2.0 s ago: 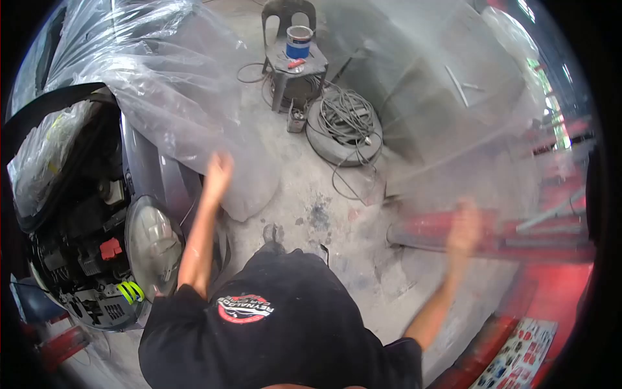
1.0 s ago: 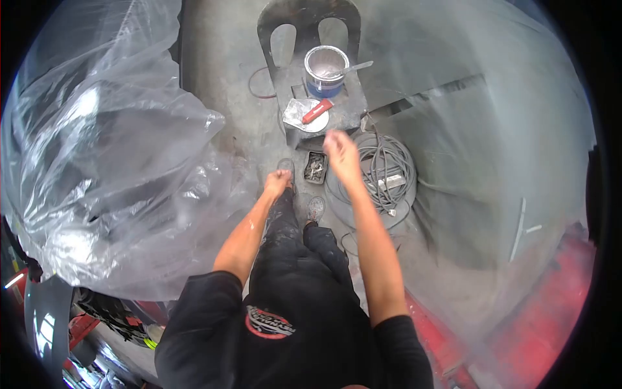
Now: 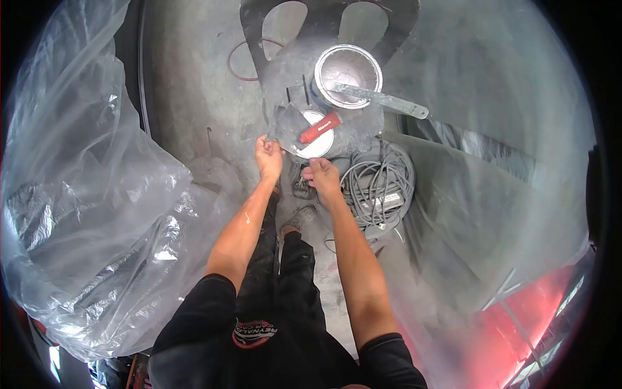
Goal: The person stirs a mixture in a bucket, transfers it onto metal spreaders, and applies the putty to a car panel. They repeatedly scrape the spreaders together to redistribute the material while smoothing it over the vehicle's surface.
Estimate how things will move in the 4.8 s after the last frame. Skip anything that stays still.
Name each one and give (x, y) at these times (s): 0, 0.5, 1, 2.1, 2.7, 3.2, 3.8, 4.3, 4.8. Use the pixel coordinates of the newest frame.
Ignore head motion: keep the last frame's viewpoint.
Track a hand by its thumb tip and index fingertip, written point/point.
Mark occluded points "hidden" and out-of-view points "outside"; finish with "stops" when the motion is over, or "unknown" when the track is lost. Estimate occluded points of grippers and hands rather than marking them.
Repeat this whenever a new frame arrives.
blue putty can with stirring stick: (347, 79) (347, 79) (347, 79) (345, 84) (365, 158) (322, 311) outside outside outside
red hardener tube: (320, 127) (320, 127) (320, 127) (309, 54) (326, 122) (268, 308) outside outside outside
flat metal spreader: (286, 126) (263, 128) (382, 179) (399, 81) (422, 133) (356, 370) outside outside outside
flat metal spreader: (290, 124) (273, 119) (385, 177) (401, 82) (425, 136) (359, 369) outside outside outside
left hand: (276, 138)/(274, 136) (260, 135)/(258, 136) (292, 150)/(300, 150) (315, 63)/(312, 72) (343, 144)/(336, 131) (291, 341)/(283, 310) outside outside outside
right hand: (311, 160)/(308, 162) (306, 173)/(301, 178) (357, 180)/(351, 176) (391, 99)/(385, 101) (370, 144)/(357, 148) (321, 276)/(321, 274) outside outside outside

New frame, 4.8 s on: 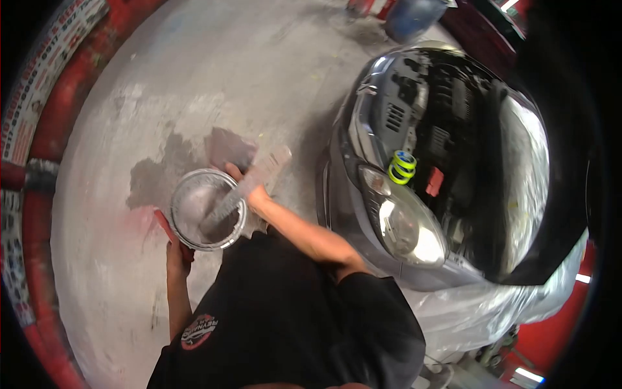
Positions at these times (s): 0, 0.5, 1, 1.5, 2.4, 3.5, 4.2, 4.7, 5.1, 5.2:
blue putty can with stirring stick: (208, 209) (192, 111) outside outside (439, 1) (495, 42) (516, 74) (532, 104) (540, 122) (541, 124)
red hardener tube: (166, 228) (198, 81) outside outside outside (491, 42) (510, 69) (529, 102) (537, 116) (537, 119)
flat metal spreader: (230, 152) (202, 76) outside outside (450, 16) (499, 59) (519, 87) (533, 119) (540, 134) (540, 137)
flat metal spreader: (233, 152) (203, 77) outside outside (451, 17) (499, 60) (520, 87) (533, 119) (540, 135) (540, 137)
left hand: (175, 233)/(185, 230) (166, 160)/(171, 157) outside/(249, 7) outside outside (493, 41)/(489, 42) (511, 70)/(508, 70) (530, 102)/(527, 102) (538, 117)/(535, 118) (538, 120)/(536, 120)
right hand: (228, 169)/(231, 170) (204, 82)/(204, 82) outside/(293, 3) outside (447, 14)/(440, 12) (497, 55)/(494, 57) (518, 84)/(515, 84) (532, 115)/(529, 116) (539, 132)/(537, 132) (540, 134)/(538, 134)

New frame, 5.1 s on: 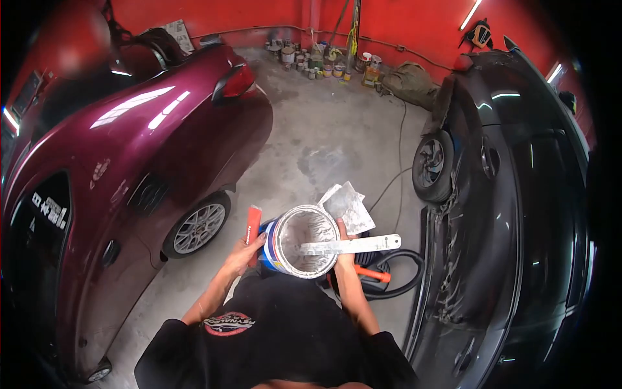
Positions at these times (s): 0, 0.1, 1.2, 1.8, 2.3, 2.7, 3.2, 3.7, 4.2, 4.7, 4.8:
blue putty can with stirring stick: (301, 242) (306, 225) (353, 63) (329, 43) (339, 39) (347, 36) (341, 35) (309, 21) (272, 9) (233, 9) (223, 6)
red hardener tube: (253, 227) (260, 210) (327, 53) (306, 37) (320, 35) (328, 35) (323, 34) (292, 18) (259, 12) (223, 13) (213, 9)
flat metal spreader: (345, 207) (348, 193) (371, 57) (342, 38) (349, 36) (351, 30) (347, 31) (310, 17) (268, 2) (226, 4) (218, 2)
flat metal spreader: (349, 208) (352, 195) (372, 58) (343, 39) (350, 36) (352, 31) (348, 31) (311, 16) (268, 2) (227, 4) (219, 1)
left hand: (265, 235)/(267, 238) (270, 217)/(272, 223) (335, 55)/(334, 62) (313, 37)/(312, 43) (326, 36)/(325, 40) (334, 36)/(334, 40) (328, 33)/(329, 38) (298, 18)/(298, 23) (266, 11)/(269, 15) (228, 10)/(231, 13) (218, 6)/(220, 10)
right hand: (341, 219)/(336, 226) (343, 203)/(338, 212) (368, 59)/(366, 68) (340, 39)/(340, 46) (348, 36)/(351, 42) (352, 30)/(354, 35) (345, 30)/(347, 36) (312, 17)/(314, 23) (271, 1)/(273, 7) (229, 4)/(235, 8) (220, 2)/(225, 4)

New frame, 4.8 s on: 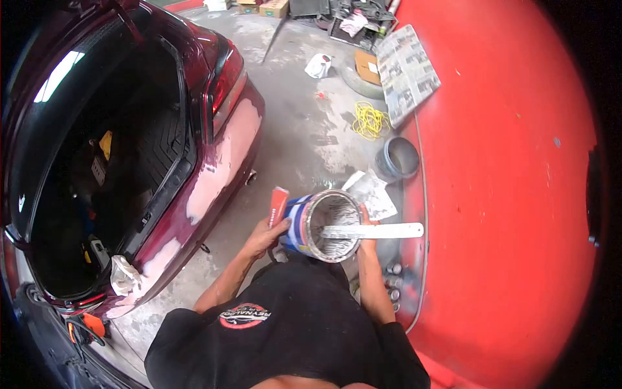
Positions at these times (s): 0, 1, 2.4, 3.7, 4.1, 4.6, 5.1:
blue putty can with stirring stick: (324, 226) (279, 31) outside (157, 4) (149, 7) (147, 9) (145, 13)
red hardener tube: (277, 207) (256, 28) outside (147, 6) (140, 7) (138, 9) (136, 13)
flat metal spreader: (368, 194) (289, 16) outside outside (150, 3) (147, 7) (146, 13)
flat metal spreader: (372, 195) (291, 15) outside outside (151, 3) (147, 6) (147, 12)
left hand: (289, 220)/(286, 227) (264, 28)/(266, 35) outside (150, 5)/(151, 7) (143, 7)/(145, 8) (141, 8)/(142, 10) (140, 12)/(140, 14)
right hand: (364, 203)/(359, 220) (290, 16)/(291, 24) outside outside/(159, 1) (151, 3)/(152, 5) (147, 6)/(148, 8) (146, 12)/(147, 13)

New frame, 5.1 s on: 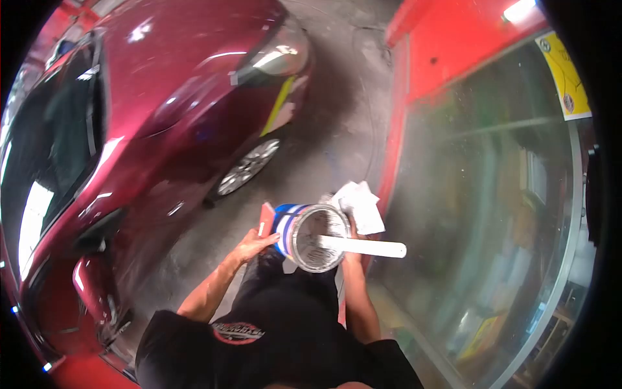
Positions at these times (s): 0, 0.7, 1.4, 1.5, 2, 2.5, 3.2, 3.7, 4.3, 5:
blue putty can with stirring stick: (312, 237) (360, 175) (361, 165) stops
red hardener tube: (265, 221) (334, 164) (336, 174) (341, 180) (354, 188) stops
flat metal spreader: (356, 206) (382, 156) (380, 194) (376, 200) (371, 196) (331, 155) (300, 145) (303, 146) (307, 146) (303, 152)
flat metal spreader: (361, 208) (385, 157) (382, 194) (378, 200) (373, 198) (334, 153) (344, 140) (326, 145) (333, 144) (324, 146)
left hand: (280, 234)/(275, 239) (341, 169)/(342, 176) (341, 180)/(334, 181) (344, 185)/(338, 184) (337, 191)/(337, 189) (318, 153)/(325, 154) (296, 147)/(298, 143) (303, 151)/(303, 148) (300, 155)/(302, 149) (293, 150)/(306, 149)
right hand: (351, 218)/(350, 216) (379, 162)/(381, 164) (378, 193)/(375, 195) (374, 201)/(372, 203) (367, 204)/(369, 203) (336, 160)/(336, 159) (348, 145)/(351, 140) (325, 150)/(325, 143) (335, 148)/(334, 144) (326, 145)/(324, 141)

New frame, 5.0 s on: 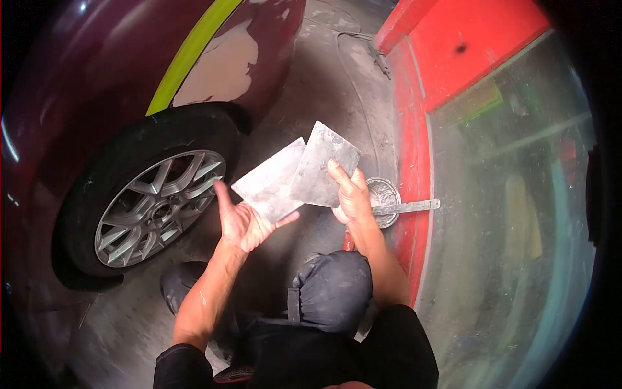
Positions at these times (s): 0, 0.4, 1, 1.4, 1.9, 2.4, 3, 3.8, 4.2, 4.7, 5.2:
flat metal spreader: (271, 182) (261, 176) (265, 176) (263, 179) (268, 173) (259, 178) (276, 190) (276, 178) (267, 197) (286, 205) (263, 160)
flat metal spreader: (325, 166) (315, 177) (315, 171) (301, 177) (301, 159) (319, 174) (295, 200) (306, 216) (322, 183) (316, 199) (295, 204)
left hand: (244, 178)/(278, 174) (261, 184)/(254, 161) (250, 186)/(255, 161) (258, 182)/(266, 173) (266, 196)/(267, 179) (252, 188)/(251, 175) (266, 184)/(265, 186) (278, 181)/(271, 183) (263, 188)/(268, 190) (289, 193)/(284, 184) (239, 165)/(266, 139)
right hand: (330, 163)/(324, 154) (326, 171)/(318, 165) (325, 167)/(321, 162) (302, 180)/(297, 173) (309, 169)/(305, 150) (328, 158)/(325, 150) (288, 190)/(273, 189) (306, 196)/(299, 188) (327, 184)/(330, 173) (332, 198)/(327, 190) (294, 202)/(283, 184)

